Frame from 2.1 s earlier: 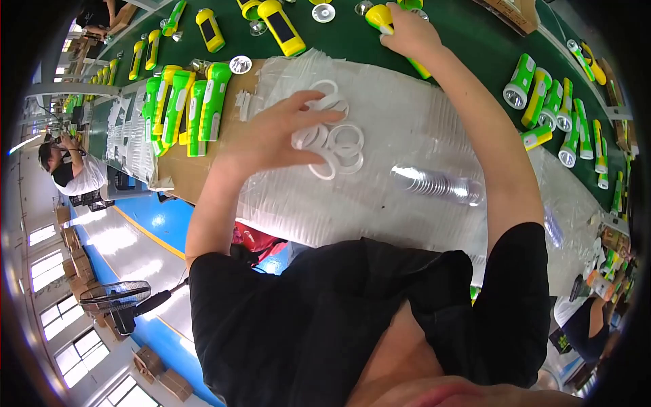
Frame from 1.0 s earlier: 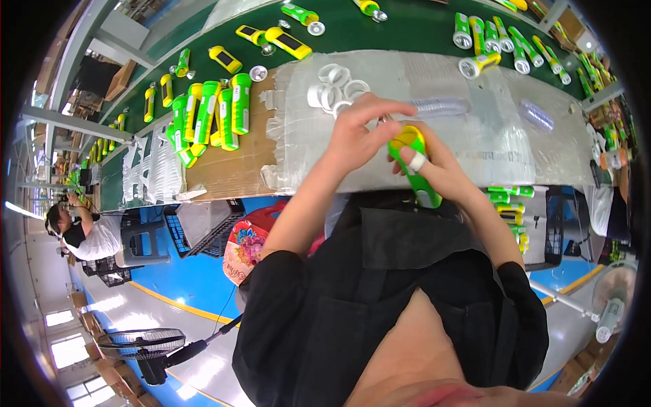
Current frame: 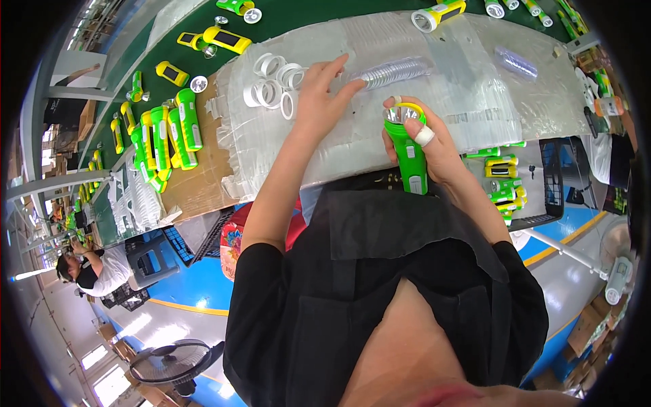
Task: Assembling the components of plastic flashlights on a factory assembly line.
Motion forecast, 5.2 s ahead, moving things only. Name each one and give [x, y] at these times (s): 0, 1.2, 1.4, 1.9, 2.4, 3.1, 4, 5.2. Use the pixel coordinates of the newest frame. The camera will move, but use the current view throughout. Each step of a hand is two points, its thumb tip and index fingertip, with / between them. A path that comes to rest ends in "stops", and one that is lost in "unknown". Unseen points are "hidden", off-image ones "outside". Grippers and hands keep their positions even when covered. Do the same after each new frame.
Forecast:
green and yellow flashlight: [408, 148] [337, 108] [324, 100] [301, 104] [313, 112] [320, 99] [338, 107] [351, 108]
white plastic ring: [290, 105] [299, 109] [279, 98] [283, 41] [319, 56] [285, 26] [305, 74] [346, 59]
clear plastic lens: hidden [334, 78] [319, 76] [295, 99] [297, 93] [300, 84] hidden hidden
left hand: [362, 90]/[350, 62] [311, 124]/[302, 113] [297, 119]/[285, 110] [299, 66]/[290, 52] [328, 81]/[320, 71] [300, 46]/[303, 40] [317, 102]/[307, 80] [367, 87]/[345, 62]
right hand: [405, 117]/[385, 106] [327, 87]/[320, 67] [310, 83]/[307, 64] [288, 119]/[285, 85] [292, 129]/[285, 101] [303, 107]/[299, 81] [322, 86]/[307, 64] [358, 67]/[381, 39]

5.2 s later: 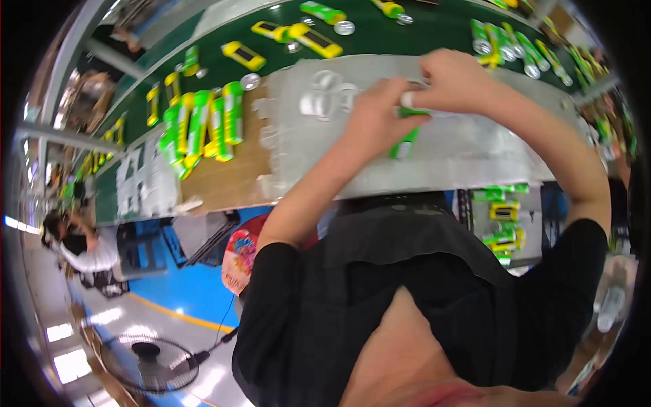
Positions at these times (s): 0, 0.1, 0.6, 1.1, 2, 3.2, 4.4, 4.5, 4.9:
green and yellow flashlight: [407, 132] [411, 124] [415, 136] [416, 128] [415, 126] [415, 172] [426, 127] [422, 133] [419, 139]
white plastic ring: [414, 90] [418, 93] [428, 97] [427, 98] [428, 92] [409, 136] [423, 89] [415, 97] [417, 113]
left hand: [424, 118]/[413, 92] [428, 119]/[414, 95] [433, 125]/[423, 101] [436, 125]/[426, 99] [429, 119]/[423, 93] [420, 140]/[435, 136] [424, 99]/[414, 61] [427, 103]/[427, 70] [440, 128]/[439, 107]
right hand: [420, 99]/[441, 81] [424, 112]/[429, 82] [431, 111]/[439, 88] [423, 113]/[439, 89] [423, 98]/[436, 79] [416, 190]/[399, 198] [409, 144]/[401, 131] [409, 156]/[399, 142] [397, 161]/[395, 131]

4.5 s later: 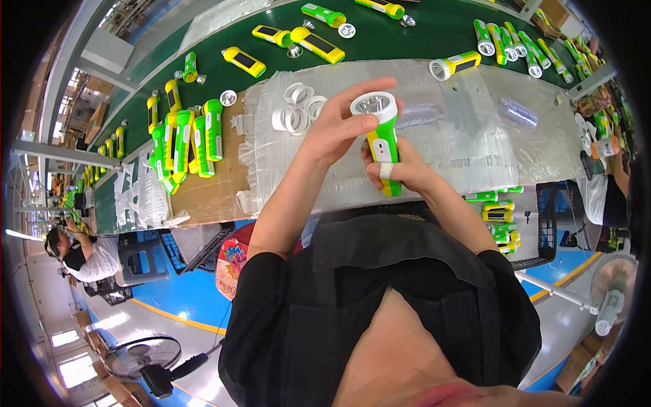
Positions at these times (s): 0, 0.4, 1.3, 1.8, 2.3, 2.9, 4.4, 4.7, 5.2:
green and yellow flashlight: [384, 144] [379, 149] [381, 135] [370, 142] [387, 133] [254, 31] [288, 36] stops
green and yellow flashlight: [381, 6] [381, 6] [381, 6] [381, 6] [381, 6] outside [368, 176] [382, 170] [415, 153]
white plastic ring: [373, 107] [370, 123] [373, 120] [353, 96] [367, 90] [251, 38] [297, 43] stops
left hand: [378, 116]/[387, 76] [399, 138]/[397, 116] [382, 113]/[389, 102] [355, 82]/[375, 89] [351, 78]/[371, 84] [267, 34]/[244, 33] [355, 119]/[369, 111] [384, 158]/[395, 141] [381, 131]/[374, 102]
right hand: [372, 168]/[364, 153] [362, 173]/[359, 142] [357, 148]/[366, 115] [382, 144]/[365, 150] [403, 121]/[375, 146] [402, 14]/[410, 0] [366, 181]/[355, 163] [371, 155]/[361, 144] [426, 130]/[406, 125]

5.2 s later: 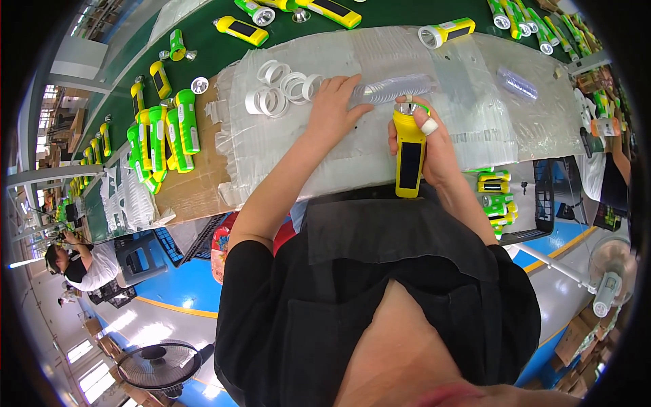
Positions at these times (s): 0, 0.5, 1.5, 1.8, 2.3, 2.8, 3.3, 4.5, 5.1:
green and yellow flashlight: [410, 151] [374, 163] [329, 106] [325, 113] [328, 118] [345, 124] [343, 132] [207, 15] [227, 19]
green and yellow flashlight: [332, 11] [332, 11] [332, 11] [332, 11] [332, 11] [332, 11] [332, 11] [357, 9] [369, 35]
white plastic ring: hidden hidden [280, 62] [301, 73] [321, 79] [354, 84] [358, 81] [197, 33] [223, 34]
clear plastic lens: hidden [374, 122] [341, 78] hidden hidden hidden hidden hidden hidden
left hand: [368, 105]/[359, 75] [361, 129]/[378, 107] [293, 73]/[282, 50] [321, 98]/[310, 80] [340, 107]/[334, 75] [380, 102]/[362, 75] [385, 97]/[366, 72] [209, 21]/[197, 24] [319, 17]/[342, 33]
right hand: [419, 105]/[395, 99] [375, 128]/[359, 115] [333, 85]/[324, 68] [321, 85]/[313, 67] [344, 87]/[338, 53] [381, 93]/[375, 65] [364, 77]/[391, 56] [348, 9]/outside [342, 52]/[354, 10]

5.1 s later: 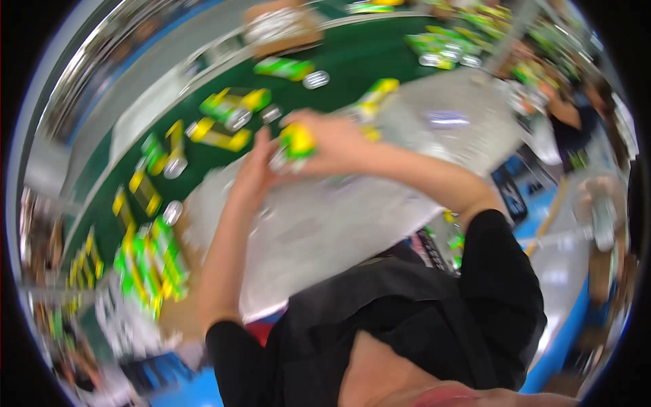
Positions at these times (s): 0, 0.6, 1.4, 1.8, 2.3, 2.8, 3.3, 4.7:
green and yellow flashlight: [310, 139] [352, 251] [368, 243] [352, 267] [322, 232] [302, 222] [308, 225] [327, 223]
white plastic ring: hidden hidden hidden hidden hidden [246, 179] [280, 195] [332, 168]
clear plastic lens: hidden hidden hidden [339, 228] [319, 194] [293, 194] hidden hidden
left hand: [263, 130]/[285, 136] [330, 226]/[337, 196] [333, 206]/[323, 177] [331, 237]/[342, 212] [273, 203]/[274, 171] [253, 195]/[243, 184] [294, 225]/[286, 198] [344, 191]/[328, 167]
right hand: [292, 162]/[291, 116] [315, 222]/[305, 214] [360, 204]/[340, 199] [336, 234]/[321, 225] [318, 202]/[298, 189] [288, 203]/[278, 188] [293, 207]/[276, 191] [336, 187]/[341, 152]

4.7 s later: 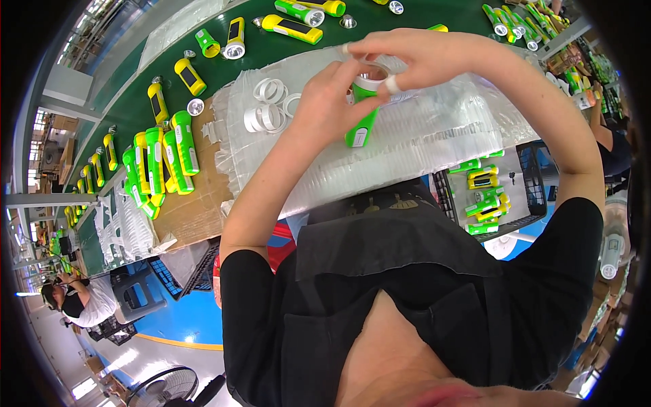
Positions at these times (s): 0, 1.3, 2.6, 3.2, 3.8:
green and yellow flashlight: [363, 110] [358, 114] [367, 193] [268, 28] [272, 31]
green and yellow flashlight: [323, 5] [323, 5] [323, 5] [333, 3] [354, 42]
white plastic ring: [372, 75] [359, 73] [345, 190] [294, 89] [269, 43]
left hand: [381, 99]/[370, 71] [372, 89]/[354, 67] [357, 205]/[374, 146] [275, 48]/[258, 38] [354, 76]/[342, 28]
right hand: [375, 88]/[385, 60] [356, 75]/[371, 57] [375, 221]/[358, 209] [349, 18]/outside [390, 45]/[378, 16]

